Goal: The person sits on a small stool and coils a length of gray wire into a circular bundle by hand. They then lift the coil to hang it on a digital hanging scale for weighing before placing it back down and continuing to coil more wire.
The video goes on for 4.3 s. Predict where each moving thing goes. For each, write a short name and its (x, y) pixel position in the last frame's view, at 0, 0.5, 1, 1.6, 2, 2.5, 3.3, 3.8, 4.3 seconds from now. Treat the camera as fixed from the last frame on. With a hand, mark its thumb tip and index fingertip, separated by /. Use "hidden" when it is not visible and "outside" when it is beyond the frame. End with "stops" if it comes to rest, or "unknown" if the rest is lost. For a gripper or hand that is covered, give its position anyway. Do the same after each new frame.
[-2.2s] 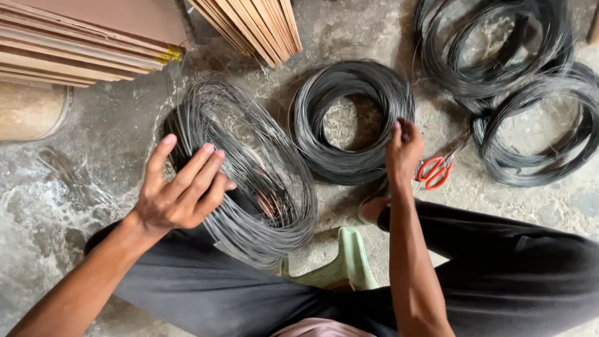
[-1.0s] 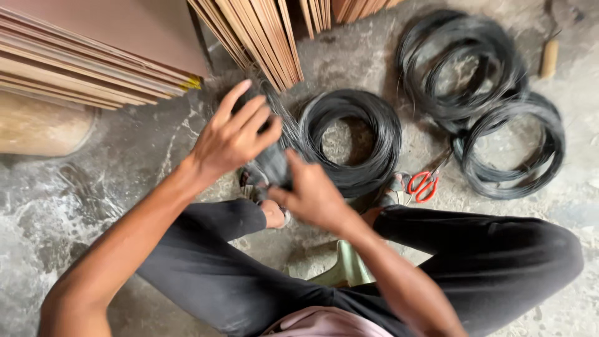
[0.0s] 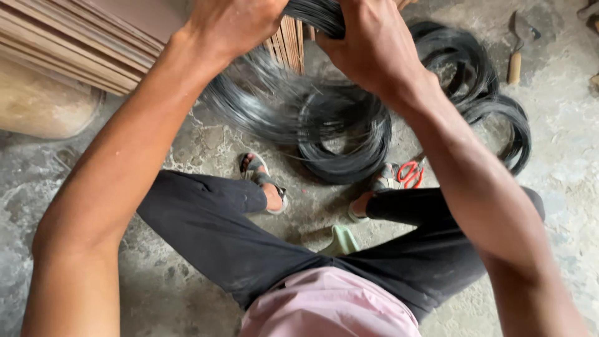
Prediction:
loose gray wire coil: (295, 70) (304, 63) (304, 69) (278, 53) outside outside outside outside outside
right hand: (322, 43)/(332, 5) (327, 53)/(339, 20) (305, 42)/(323, 40) outside outside outside outside outside outside

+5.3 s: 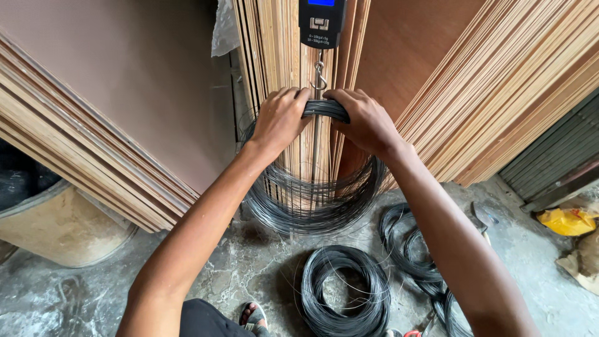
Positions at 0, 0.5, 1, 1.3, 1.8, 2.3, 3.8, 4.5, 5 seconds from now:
loose gray wire coil: (314, 167) (311, 174) (302, 175) (303, 177) (304, 176) (308, 171) (323, 206) (296, 200) (310, 189)
black digital hanging scale with hook: (321, 19) (321, 19) (321, 19) (321, 19) (321, 19) (321, 19) (321, 19) (330, 42) (323, 41)
left hand: (307, 117)/(307, 96) (295, 123)/(303, 76) (299, 124)/(295, 81) (299, 123)/(296, 80) (294, 121)/(296, 78) (289, 109)/(306, 82) (300, 128)/(314, 114) (299, 129)/(303, 129) (322, 100)/(318, 78)
right hand: (332, 123)/(325, 95) (321, 142)/(338, 79) (312, 143)/(333, 87) (313, 142)/(337, 88) (316, 142)/(341, 86) (324, 128)/(334, 105) (344, 157)/(344, 146) (321, 32)/(347, 23) (325, 27)/(332, 33)

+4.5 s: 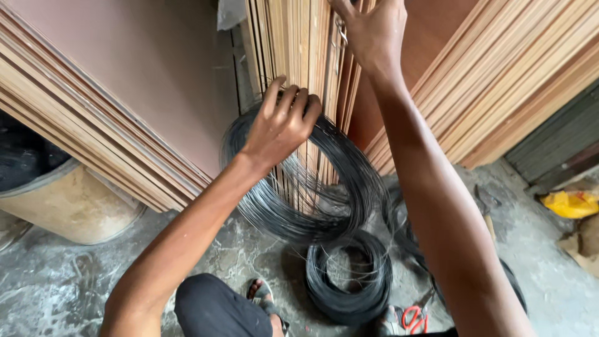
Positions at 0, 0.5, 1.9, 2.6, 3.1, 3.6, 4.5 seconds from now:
loose gray wire coil: (305, 171) (320, 159) (325, 166) (315, 183) (315, 194) (303, 187) (312, 228)
left hand: (309, 100)/(313, 99) (333, 68)/(330, 44) (324, 82)/(331, 71) (313, 109)/(320, 97) (307, 119)/(317, 103) (284, 118)/(300, 111) (312, 167)/(322, 161)
right hand: outside outside outside (399, 66)/(410, 50) (346, 110)/(342, 111) (322, 75)/(315, 74) (341, 232)/(327, 209)

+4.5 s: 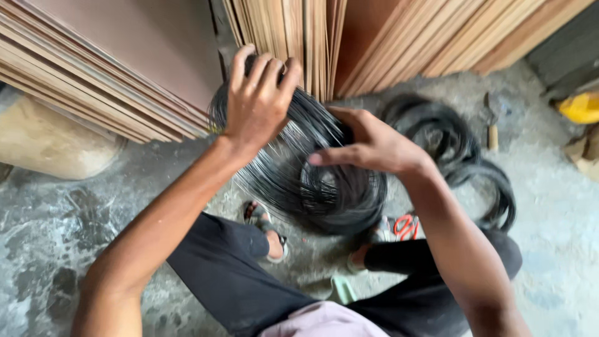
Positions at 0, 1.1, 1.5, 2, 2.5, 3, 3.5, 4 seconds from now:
loose gray wire coil: (285, 150) (307, 159) (309, 167) (316, 171) (301, 180) (303, 186) (310, 178) (309, 171)
left hand: (284, 69)/(294, 59) (304, 161)/(303, 164) (317, 173)/(317, 175) (325, 180)/(324, 179) (308, 187)/(308, 185) (311, 185)/(316, 182) (311, 177)/(310, 179) (310, 174)/(315, 171)
right hand: (319, 153)/(303, 125) (365, 193)/(385, 191) (370, 195)/(377, 196) (370, 187)/(387, 184) (336, 187)/(339, 185) (311, 210)/(311, 196) (315, 223)/(314, 211) (297, 202)/(304, 197)

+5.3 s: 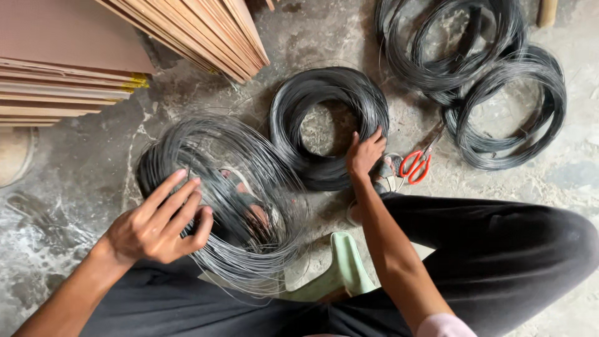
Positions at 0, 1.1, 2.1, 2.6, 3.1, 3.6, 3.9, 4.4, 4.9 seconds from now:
loose gray wire coil: (223, 204) (221, 187) (243, 208) (243, 221) (248, 208) (261, 197) (260, 197) (242, 199) (241, 196)
left hand: (209, 205)/(212, 212) (205, 192)/(208, 195) (238, 226)/(240, 219) (242, 235)/(243, 226) (250, 218)/(262, 214) (254, 205)/(256, 193) (254, 202)/(247, 199) (234, 201)/(232, 201) (230, 203)/(231, 198)
right hand: (357, 135)/(383, 128) (350, 141)/(355, 139) (291, 180)/(291, 175) (349, 141)/(358, 136) (261, 223)/(255, 193) (265, 223)/(263, 186) (311, 175)/(337, 153) (352, 141)/(373, 132) (359, 146)/(373, 138)

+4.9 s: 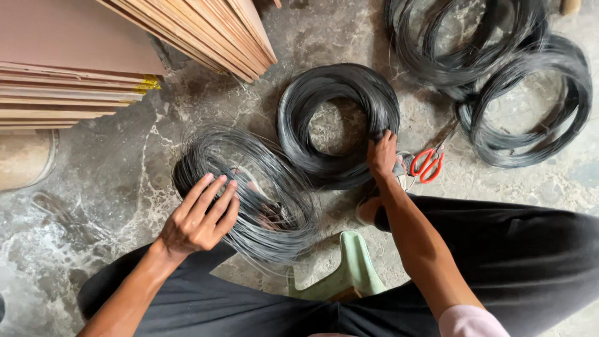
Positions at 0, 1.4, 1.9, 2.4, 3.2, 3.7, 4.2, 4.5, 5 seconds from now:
loose gray wire coil: (246, 197) (254, 197) (257, 203) (252, 199) (260, 200) (267, 193) (265, 194) (264, 191) (253, 223)
left hand: (235, 204)/(237, 199) (249, 202)/(262, 202) (251, 200)/(251, 201) (243, 202)/(243, 201) (260, 204)/(267, 201) (262, 201)/(262, 200) (259, 198)/(267, 195) (258, 207)/(267, 198) (246, 239)/(240, 234)
right hand: (369, 144)/(383, 134) (270, 213)/(270, 201) (337, 154)/(379, 130) (373, 137)/(383, 136) (272, 206)/(273, 205) (292, 215)/(284, 209) (283, 207)/(279, 200) (251, 260)/(261, 229) (237, 329)/(244, 249)

